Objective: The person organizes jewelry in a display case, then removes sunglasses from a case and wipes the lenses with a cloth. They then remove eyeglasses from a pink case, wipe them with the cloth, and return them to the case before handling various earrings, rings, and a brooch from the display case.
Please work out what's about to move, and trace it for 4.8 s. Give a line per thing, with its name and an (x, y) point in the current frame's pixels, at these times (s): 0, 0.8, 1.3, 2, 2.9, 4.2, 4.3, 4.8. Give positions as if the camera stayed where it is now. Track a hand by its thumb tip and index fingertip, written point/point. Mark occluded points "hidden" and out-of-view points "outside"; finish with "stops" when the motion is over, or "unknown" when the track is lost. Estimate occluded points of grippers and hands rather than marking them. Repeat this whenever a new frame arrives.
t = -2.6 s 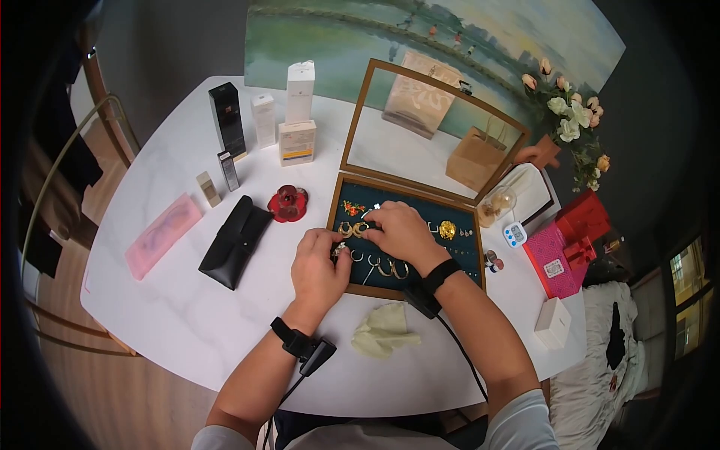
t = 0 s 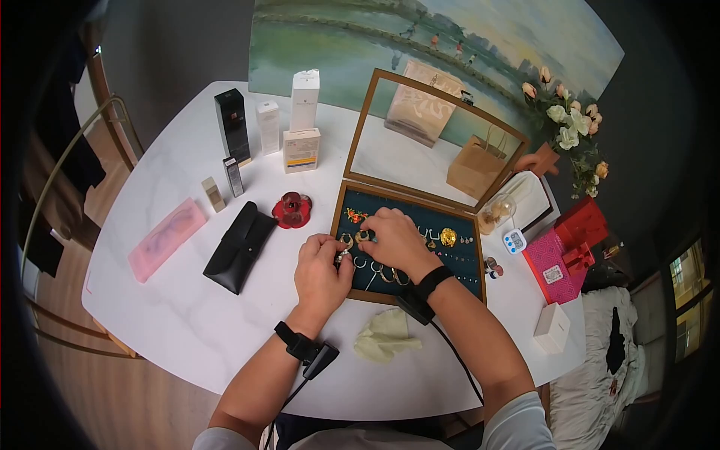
gold crescent hoop earring: (363, 237) (367, 243) (377, 257) (374, 256) (382, 239) hidden hidden hidden
right hand: (363, 247)/(365, 231) (370, 256)/(369, 232) (377, 267)/(379, 245) (372, 267)/(376, 258) (394, 235)/(391, 229) (353, 237)/(359, 238) (350, 238)/(358, 239) (354, 225)/(358, 229)

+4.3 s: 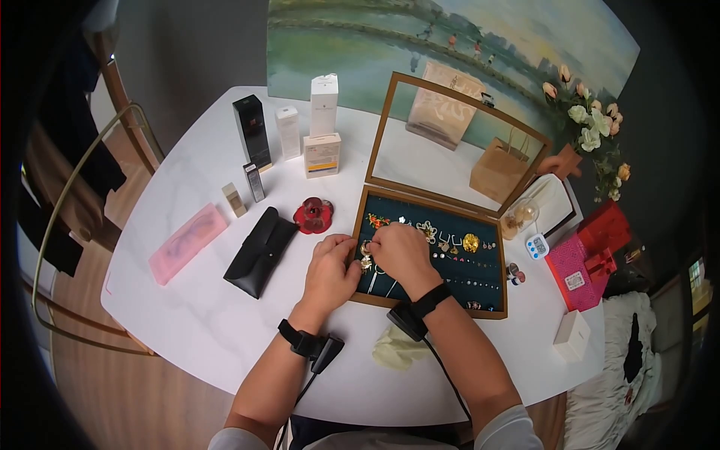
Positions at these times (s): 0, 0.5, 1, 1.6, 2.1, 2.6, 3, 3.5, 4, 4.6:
gold crescent hoop earring: (367, 249) (366, 239) (369, 249) (366, 246) (370, 233) (367, 235) (367, 239) stops
left hand: (355, 264)/(354, 242) (367, 254)/(360, 237) (361, 247)/(365, 239) (360, 249)/(366, 236) (347, 246)/(346, 236) stops
right hand: (371, 244)/(379, 244) (374, 231)/(379, 236) (377, 257)/(368, 239) (372, 254)/(371, 238) (373, 229)/(380, 227) (369, 231)/(372, 231) (370, 234)/(374, 231) (372, 242)/(374, 233) stops

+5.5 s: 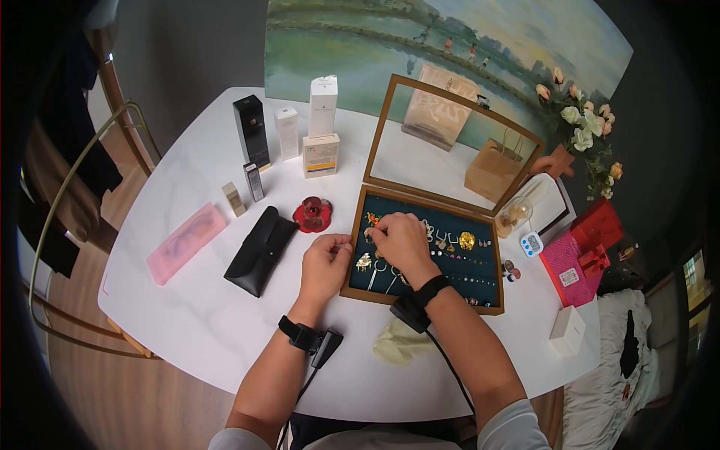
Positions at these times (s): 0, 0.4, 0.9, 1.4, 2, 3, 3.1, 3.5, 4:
gold crescent hoop earring: (369, 234) (369, 231) (371, 247) (376, 250) (381, 251) (383, 250) (382, 249) stops
right hand: (371, 232)/(380, 231) (371, 230)/(378, 231) (381, 238)/(375, 235) (388, 245)/(382, 237) (387, 258)/(380, 242) (385, 258)/(385, 240) (386, 256)/(386, 240) (390, 250)/(388, 237) (390, 248)/(384, 234)

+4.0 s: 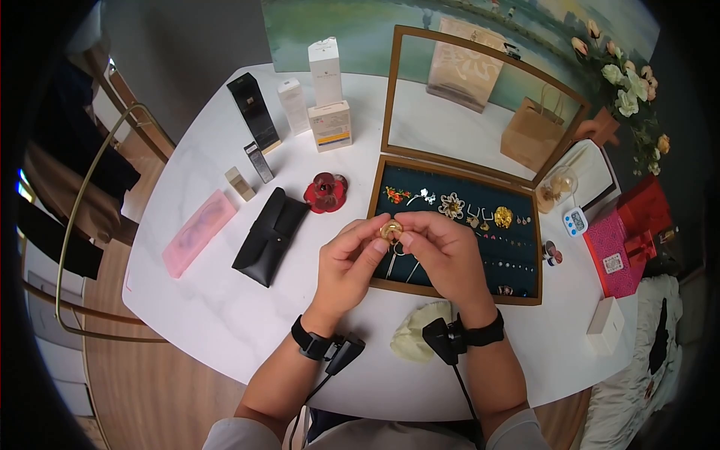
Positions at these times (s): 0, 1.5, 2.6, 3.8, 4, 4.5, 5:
gold crescent hoop earring: (391, 232) (400, 241) (391, 239) (388, 218) (388, 216) (386, 227) (388, 219)
left hand: (383, 244)/(386, 214) (389, 249)/(397, 226) (376, 239)/(383, 224) (353, 220)/(358, 215) stops
right hand: (406, 234)/(398, 217) (412, 228)/(399, 221) (399, 246)/(395, 227) (388, 228)/(392, 207) (388, 229)/(393, 208) (392, 224)/(388, 209) (390, 207)/(386, 205)

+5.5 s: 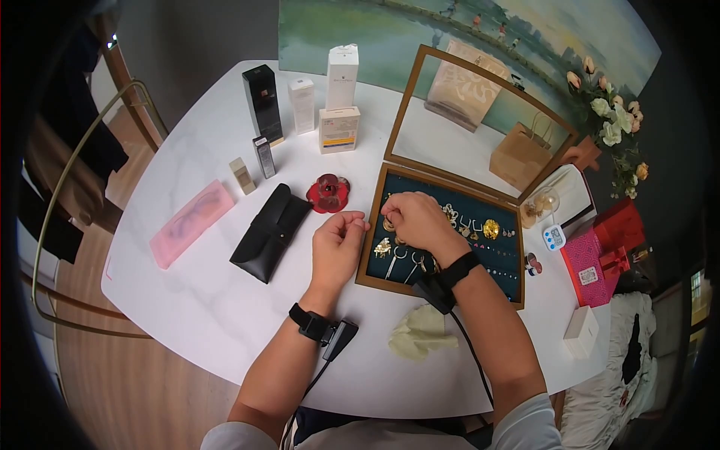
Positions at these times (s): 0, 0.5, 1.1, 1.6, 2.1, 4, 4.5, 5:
right hand: (392, 212)/(390, 210) (392, 208)/(391, 211) (393, 211)/(391, 210) (396, 215)/(392, 214) (391, 231)/(390, 216) (411, 238)/(412, 231) (411, 235)/(413, 233) (414, 222)/(417, 220)

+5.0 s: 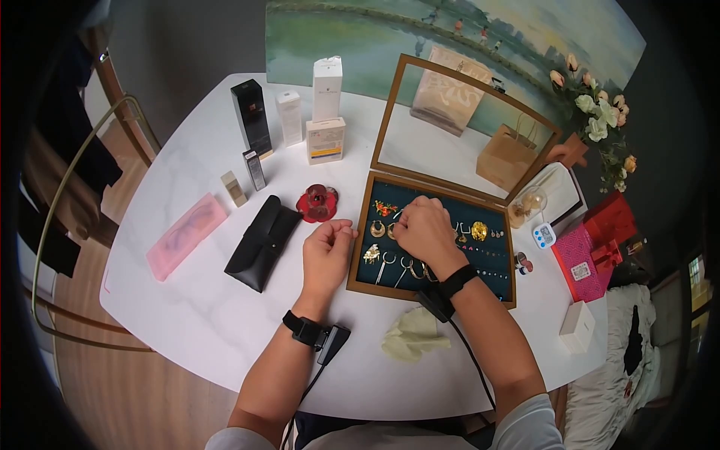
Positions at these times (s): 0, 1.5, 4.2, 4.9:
right hand: (401, 227)/(404, 226) (396, 239)/(398, 227) (399, 240)/(397, 225) (412, 240)/(413, 232)

